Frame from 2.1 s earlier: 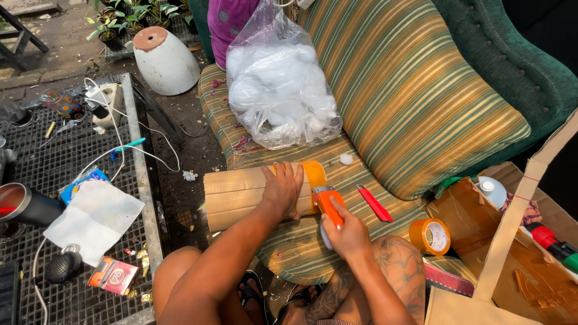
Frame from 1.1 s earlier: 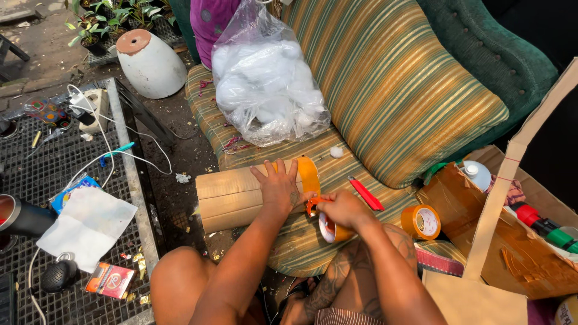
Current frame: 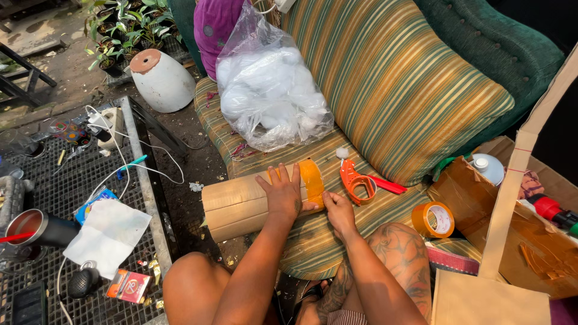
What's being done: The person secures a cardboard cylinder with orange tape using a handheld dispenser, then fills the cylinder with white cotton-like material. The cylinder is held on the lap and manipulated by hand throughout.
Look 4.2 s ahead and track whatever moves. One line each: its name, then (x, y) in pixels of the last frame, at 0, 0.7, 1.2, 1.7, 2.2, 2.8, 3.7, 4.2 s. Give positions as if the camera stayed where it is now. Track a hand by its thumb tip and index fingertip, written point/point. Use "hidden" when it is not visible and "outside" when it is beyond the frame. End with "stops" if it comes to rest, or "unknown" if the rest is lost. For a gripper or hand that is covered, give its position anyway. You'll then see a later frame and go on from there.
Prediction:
cardboard cylinder with orange tape bands: (262, 200) (264, 199) (267, 195) (284, 206) (291, 216) (289, 216) (281, 219) (286, 220)
left hand: (316, 210)/(294, 164) (306, 200)/(288, 164) (207, 200)/(197, 194) (243, 229)/(228, 214) (242, 236)/(244, 229) (244, 232)/(249, 227) (227, 233)/(221, 218) (239, 233)/(246, 230)
right hand: (325, 194)/(318, 196) (326, 187)/(319, 195) (329, 183)/(318, 190) (319, 186)/(332, 171) (261, 270)/(252, 215) (258, 270)/(251, 221) (256, 270)/(251, 223) (250, 276)/(249, 225)

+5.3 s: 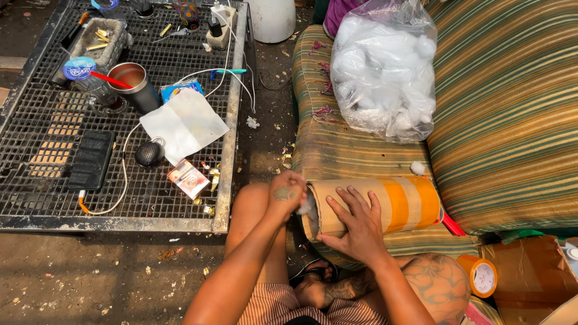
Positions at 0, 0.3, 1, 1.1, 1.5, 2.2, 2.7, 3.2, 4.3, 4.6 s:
cardboard cylinder with orange tape bands: (372, 206) (372, 205) (371, 204) (371, 203) (382, 208) (390, 214) (405, 230) stops
orange handheld tape dispenser: (440, 215) (440, 215) (440, 215) (440, 215) (442, 208) (483, 204) (449, 255) (402, 275) (411, 296) (417, 303)
left hand: (304, 182)/(305, 180) (293, 165)/(280, 154) (325, 201)/(315, 191) (326, 202)/(306, 182) (339, 215)/(333, 197) (360, 257)/(352, 228) (379, 277)/(374, 251) (376, 239)/(383, 248) (371, 252)/(368, 257) (363, 247)/(360, 254)
right hand: (320, 238)/(329, 198) (319, 238)/(331, 197) (411, 199)/(422, 184) (445, 208)/(458, 195) (431, 217)/(435, 207) (481, 227)/(489, 222) (459, 292)/(455, 271) (437, 309)/(429, 303) outside/(421, 295) outside/(425, 299)

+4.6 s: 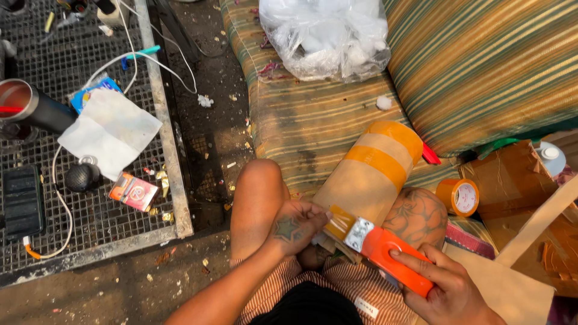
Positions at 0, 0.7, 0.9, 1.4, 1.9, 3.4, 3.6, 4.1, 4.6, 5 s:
cardboard cylinder with orange tape bands: (366, 183) (367, 186) (367, 186) (364, 187) (364, 186) (359, 183) (353, 174) (345, 164) stops
orange handheld tape dispenser: (390, 255) (387, 258) (387, 260) (385, 260) (384, 261) (351, 248) (339, 226) (313, 195) (304, 189) (305, 191)
left hand: (329, 214)/(329, 221) (330, 222)/(329, 223) (332, 223)/(328, 224) (331, 226)/(328, 229) (325, 227)/(316, 205) (308, 191)/(301, 201) (295, 202)/(305, 208) (288, 185)/(296, 190) (275, 157)/(294, 167) (283, 161)/(294, 167)
right hand: (409, 288)/(396, 251) (405, 288)/(391, 253) (405, 289)/(392, 253) (402, 291)/(389, 254) (401, 293)/(387, 256) (350, 269)/(357, 238) (337, 248)/(346, 215) (315, 209)/(321, 175) (307, 198)/(312, 166) (303, 201)/(313, 170)

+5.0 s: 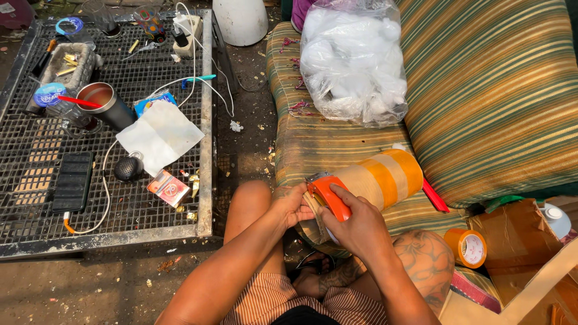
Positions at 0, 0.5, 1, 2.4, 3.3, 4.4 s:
cardboard cylinder with orange tape bands: (363, 190) (365, 189) (360, 187) (350, 172) stops
orange handheld tape dispenser: (330, 199) (337, 206) (351, 236) (327, 196) (334, 219) (338, 217)
left hand: (305, 182)/(314, 190) (309, 178)/(316, 188) (304, 171)/(310, 178) (296, 169)/(317, 151) (299, 169)/(315, 148) (307, 164)/(316, 151)
right hand: (324, 211)/(336, 186) (334, 218)/(342, 197) (349, 255)/(356, 225) (320, 206)/(330, 185) (329, 238)/(336, 211) (331, 233)/(339, 211)

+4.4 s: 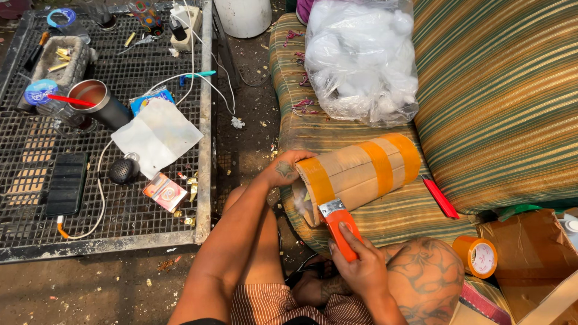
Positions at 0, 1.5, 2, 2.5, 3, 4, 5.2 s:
cardboard cylinder with orange tape bands: (357, 176) (366, 178) (358, 170) (361, 171) (376, 193) (360, 170) (353, 159)
orange handheld tape dispenser: (341, 230) (341, 199) (351, 222) (347, 225) (357, 233) (340, 194) (331, 182)
left hand: (310, 170)/(320, 157) (307, 180)/(325, 165) (294, 166)/(313, 153) (297, 165)/(321, 155) (308, 193)/(327, 180) (292, 163)/(318, 153) (313, 191)/(315, 190)
right hand: (333, 247)/(342, 224) (337, 216)/(344, 190) (346, 243)/(353, 215) (340, 242)/(351, 220) (351, 252)/(362, 226) (337, 210)/(344, 187) (325, 196)/(332, 174)

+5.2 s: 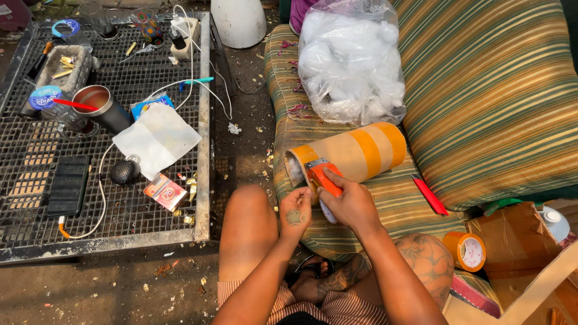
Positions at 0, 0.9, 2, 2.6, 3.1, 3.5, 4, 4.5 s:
cardboard cylinder with orange tape bands: (347, 159) (349, 161) (336, 154) (340, 164) (337, 160) (336, 159) (332, 157) (341, 164)
orange handheld tape dispenser: (326, 179) (335, 201) (326, 184) (333, 198) (327, 192) (329, 209) (332, 216) (345, 227)
left hand: (310, 190)/(311, 189) (308, 185)/(310, 190) (298, 145)/(297, 151) (289, 153)/(300, 162) (300, 155)/(291, 165) (293, 153)/(290, 165) (308, 174)/(303, 178) (320, 187)/(315, 192)
right hand: (321, 192)/(328, 172) (330, 217)/(338, 195) (322, 201)/(328, 179) (332, 216)/(336, 191) (323, 209)/(328, 185) (326, 229)/(332, 207) (329, 234)/(334, 213) (347, 243)/(344, 221)

